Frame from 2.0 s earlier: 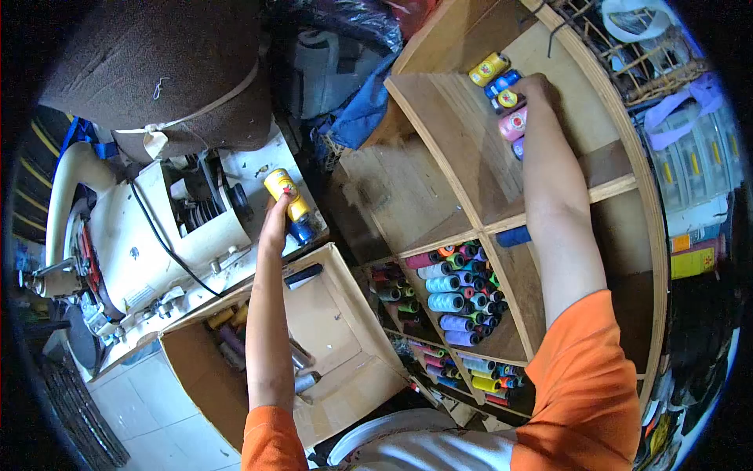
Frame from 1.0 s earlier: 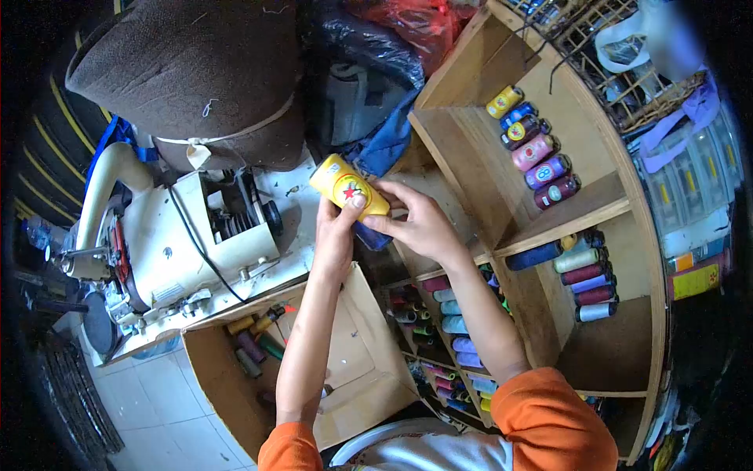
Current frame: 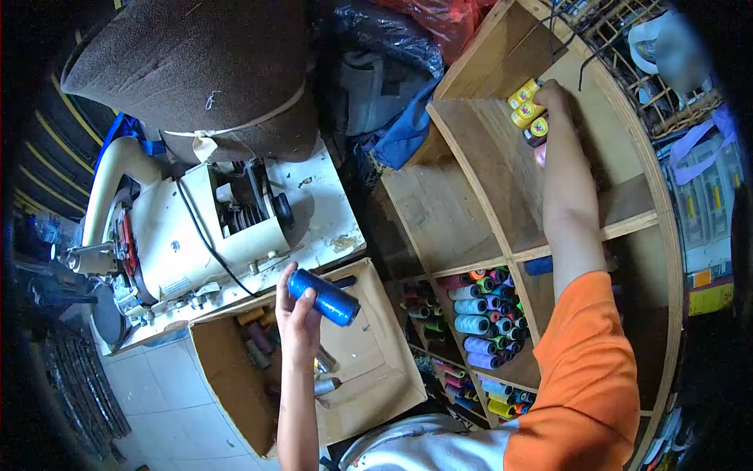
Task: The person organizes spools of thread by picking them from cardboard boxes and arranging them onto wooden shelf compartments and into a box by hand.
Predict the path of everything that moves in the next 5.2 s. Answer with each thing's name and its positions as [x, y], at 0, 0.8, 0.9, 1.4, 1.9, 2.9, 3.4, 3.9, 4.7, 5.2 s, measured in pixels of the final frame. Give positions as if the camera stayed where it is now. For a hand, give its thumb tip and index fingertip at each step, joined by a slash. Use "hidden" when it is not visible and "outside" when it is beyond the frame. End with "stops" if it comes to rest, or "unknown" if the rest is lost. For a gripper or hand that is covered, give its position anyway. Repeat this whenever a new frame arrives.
blue thread spool: [324, 298] [370, 225] [377, 224] [479, 129] [523, 90] [516, 93] stops
dark gray thread spool with yellow label: [322, 359] [322, 359] [322, 359] [322, 359] [322, 359] [310, 358] [339, 333] [324, 319] [302, 336] [351, 457]
light gray thread spool with yellow label: [326, 386] [326, 386] [326, 386] [326, 386] [326, 386] [326, 386] [325, 383] [299, 405] [273, 360] [291, 392]
white thread spool: hidden hidden hidden hidden hidden [333, 290] [333, 290] [325, 297] [305, 315] [310, 384]
maroon thread spool with yellow label: hidden hidden hidden hidden hidden hidden [281, 390] hidden hidden [327, 360]
left hand: [310, 291]/[294, 264] [387, 224]/[350, 185] [405, 231]/[368, 197] [415, 259]/[387, 200] [320, 339]/[283, 311] [280, 355]/[277, 353] [318, 389]/[317, 379] [293, 406]/[295, 401] [277, 363]/[283, 353] [267, 397]/[310, 342]
right hand: [535, 101]/[545, 93] [419, 224]/[387, 251] [413, 236]/[384, 256] [420, 234]/[422, 198] [523, 73]/[538, 67] [312, 351]/[318, 335] [331, 330]/[342, 314] [336, 324]/[328, 313] [313, 343]/[307, 321] [369, 450]/[345, 432]

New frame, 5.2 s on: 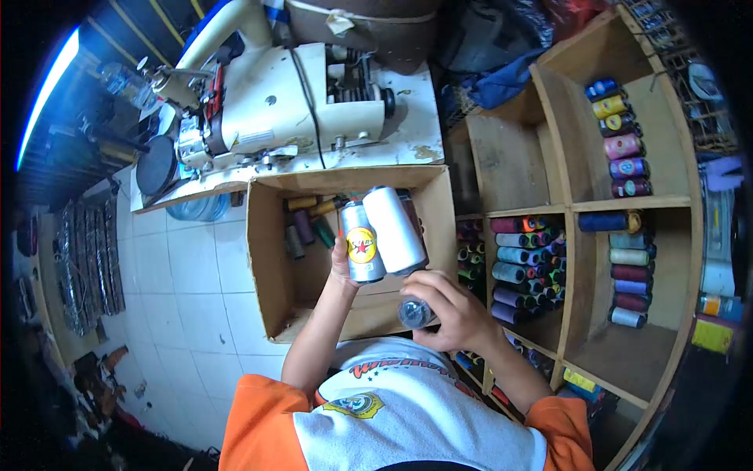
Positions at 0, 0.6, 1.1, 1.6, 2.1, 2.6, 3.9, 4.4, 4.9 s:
dark gray thread spool with yellow label: [416, 312] [590, 148] [600, 87] [592, 84] stops
light gray thread spool with yellow label: [361, 243] [357, 246] [332, 270] [356, 259] [406, 212] [412, 216] [420, 199] [410, 205] [421, 216]
white thread spool: [394, 230] [386, 235] [353, 255] [382, 241] [444, 189] [597, 116] [603, 102] stops
maroon thread spool with yellow label: [412, 218] [409, 234] [373, 246] [404, 231] [422, 215] [441, 199] [448, 177] [465, 175] [618, 123]
left hand: [336, 240]/[389, 208] [340, 244]/[376, 216] [314, 274]/[337, 239] [345, 260]/[372, 216] [405, 211]/[422, 188] [424, 219]/[421, 189] [440, 210]/[437, 164] [412, 211]/[436, 162] [439, 226]/[440, 177]
right hand: [418, 326]/[410, 291] [595, 147]/[609, 124] [600, 77]/[612, 82] [594, 68]/[611, 83] [456, 222]/[466, 179] [589, 117]/[602, 115] [455, 214]/[458, 175] [458, 202]/[456, 173] [601, 110]/[612, 121]

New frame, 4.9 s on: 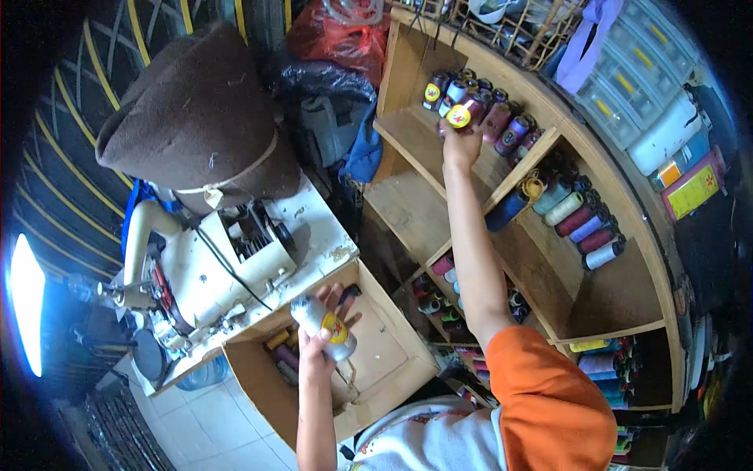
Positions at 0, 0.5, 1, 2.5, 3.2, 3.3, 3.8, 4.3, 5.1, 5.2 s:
light gray thread spool with yellow label: [324, 327] [312, 367] [329, 300] [483, 127] stops
navy thread spool: [349, 293] [349, 293] [349, 293] [349, 293] [349, 293] [342, 296] [345, 323] [331, 327] [584, 233] [584, 236]
green thread spool: hidden hidden hidden [307, 353] [307, 353] [307, 353] [311, 354] [317, 366] stops
left hand: [328, 333]/[326, 288] [316, 367]/[314, 355] [325, 319]/[321, 279] [478, 144]/[468, 128] [300, 357]/[295, 361] [302, 356]/[291, 364] [307, 343]/[303, 354] [309, 350]/[306, 358] [321, 357]/[307, 351] [320, 355]/[301, 351]
right hand: [441, 118]/[460, 116] [454, 117]/[482, 121] [375, 219]/[372, 206] [466, 321]/[465, 307] [342, 329]/[344, 313] [339, 311]/[334, 299] [344, 323]/[345, 317] [332, 336]/[338, 326] [581, 229]/[593, 234] [579, 231]/[589, 236]

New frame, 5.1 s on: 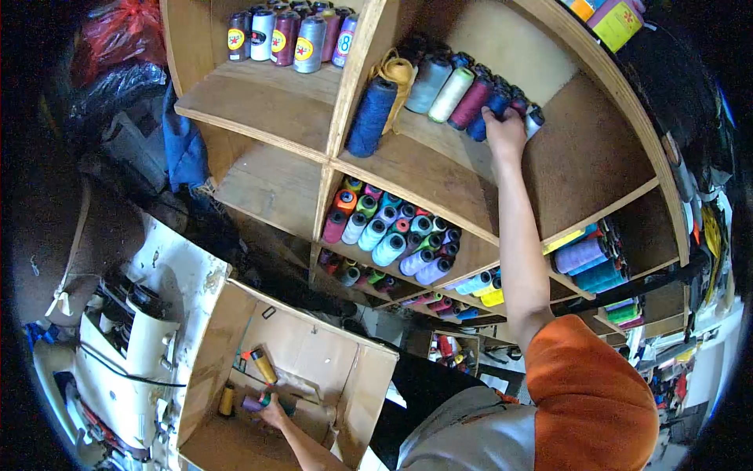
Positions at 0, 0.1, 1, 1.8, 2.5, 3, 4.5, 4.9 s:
green thread spool: [280, 404] [277, 404] [472, 342] [511, 124] [507, 129] stops
gray-green thread spool: hidden hidden hidden [358, 366] [400, 306] [528, 177] [521, 146] [521, 146]
purple thread spool: [254, 404] [252, 405] [371, 331] [302, 365] [340, 307] [390, 297] [504, 223] [533, 164]
left hand: [275, 394]/[260, 395] [272, 395]/[253, 401] [381, 357]/[383, 301] [318, 374]/[306, 336] [370, 317]/[348, 279] [439, 319]/[397, 254] [511, 256]/[500, 215] [536, 180]/[530, 157]
right hand: [483, 110]/[500, 112] [482, 114]/[497, 116] [504, 359]/[462, 307] [506, 123]/[524, 105] [439, 325]/[426, 283] [516, 183]/[526, 178] [506, 269]/[524, 222] [533, 302]/[544, 257]

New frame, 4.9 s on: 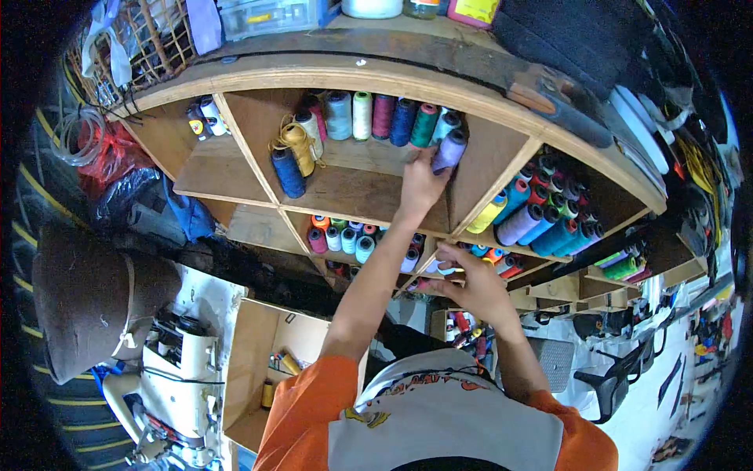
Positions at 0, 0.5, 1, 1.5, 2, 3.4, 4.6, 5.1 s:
golden thread spool: [291, 364] [291, 364] [284, 360] [284, 369] [284, 378] [329, 127] [328, 134] [328, 134]
golden thread spool: [267, 394] [267, 394] [267, 394] [272, 389] [278, 382] [310, 336] [351, 126] [346, 133]
left hand: [449, 168]/[438, 148] [377, 209]/[369, 195] [295, 367]/[290, 373] [270, 388]/[261, 387] [293, 384]/[279, 384] [304, 338]/[304, 323] [310, 365]/[295, 353] [356, 421]/[352, 402]
right hand: [434, 285]/[442, 244] [384, 299]/[382, 296] [364, 339]/[362, 337] [358, 336]/[357, 333] [351, 334]/[347, 329] [325, 146]/[344, 136] [349, 144]/[360, 138] [340, 214]/[345, 195]

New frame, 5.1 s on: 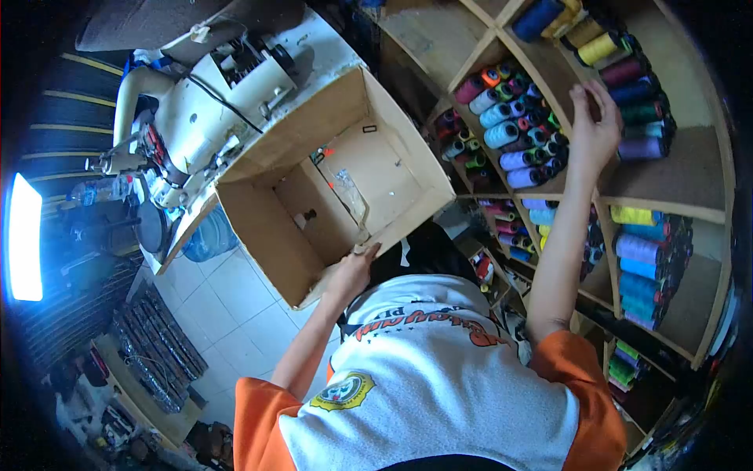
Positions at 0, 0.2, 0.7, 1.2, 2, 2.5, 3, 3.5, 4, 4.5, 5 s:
large open cardboard box: [333, 188] [322, 223] [246, 342] [259, 306] [274, 299] [274, 299] [274, 299] [274, 299] [274, 299] hidden hidden
small cardboard box full of spools: hidden [468, 282] [468, 282] [468, 282] [468, 282] [465, 288] [445, 304] [384, 268] [357, 196] stops
left hand: [363, 267]/[375, 246] [354, 306]/[364, 283] [280, 389]/[275, 381] [267, 322]/[261, 319] [397, 286]/[398, 281] [450, 275]/[450, 270] [419, 296]/[422, 281] [328, 249]/[331, 235] [307, 163]/[309, 156] [323, 178]/[332, 164] [321, 174]/[330, 160]
right hand: [577, 86]/[589, 81] [575, 115]/[581, 107] [561, 240]/[562, 230] [478, 339]/[480, 334] [464, 336]/[470, 334] [477, 314]/[477, 312] [463, 339]/[463, 337] [417, 330]/[418, 325] [379, 254]/[385, 249] [396, 211]/[425, 189] [395, 201]/[417, 207]

